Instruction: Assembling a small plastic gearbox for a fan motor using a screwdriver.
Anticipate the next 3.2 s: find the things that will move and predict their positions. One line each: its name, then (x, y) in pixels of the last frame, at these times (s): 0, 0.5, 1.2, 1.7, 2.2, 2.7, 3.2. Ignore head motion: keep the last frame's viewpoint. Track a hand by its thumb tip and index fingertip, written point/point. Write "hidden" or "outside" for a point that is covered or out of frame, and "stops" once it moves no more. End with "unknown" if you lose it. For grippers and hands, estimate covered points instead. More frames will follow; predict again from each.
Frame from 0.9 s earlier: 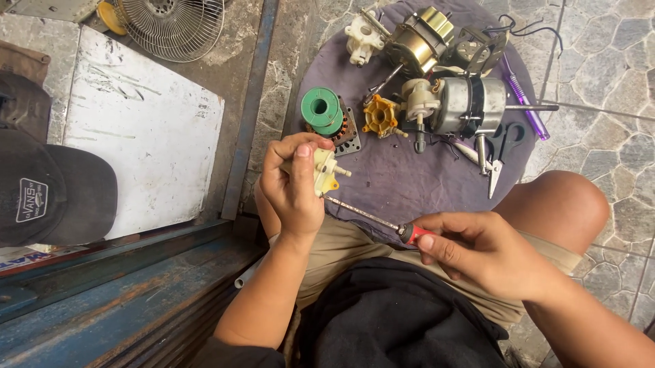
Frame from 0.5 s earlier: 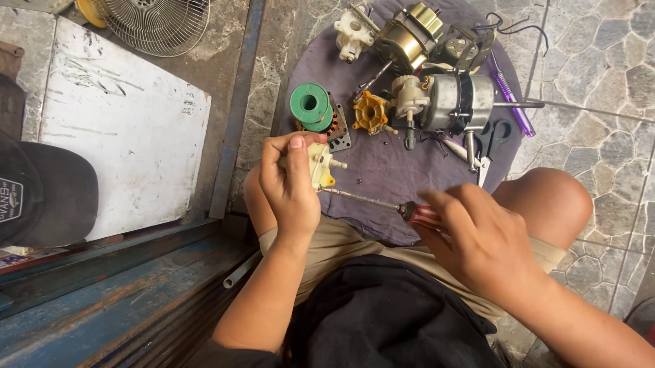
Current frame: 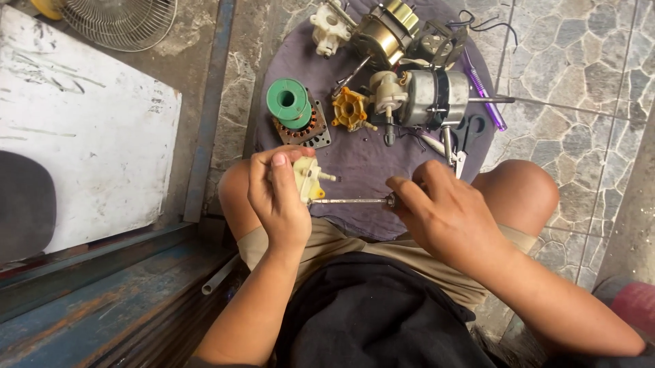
cream plastic gearbox with yellow base: (307, 179) (310, 179) (300, 165) (295, 168) (280, 161) (288, 157) (295, 161)
red-handled screwdriver: (387, 201) (375, 207) (384, 175) (379, 170) (379, 203) stops
left hand: (280, 160)/(296, 157) (284, 152)/(302, 159) (281, 162)/(283, 142) (264, 160)/(288, 140) (252, 140)/(272, 134) (265, 133)/(274, 128) (274, 138)/(282, 135)
right hand: (401, 204)/(394, 177) (381, 211)/(382, 202) (388, 186)/(385, 167) (387, 170)/(381, 155) (394, 216)/(382, 193) (393, 219)/(383, 203) (390, 219)/(378, 208)

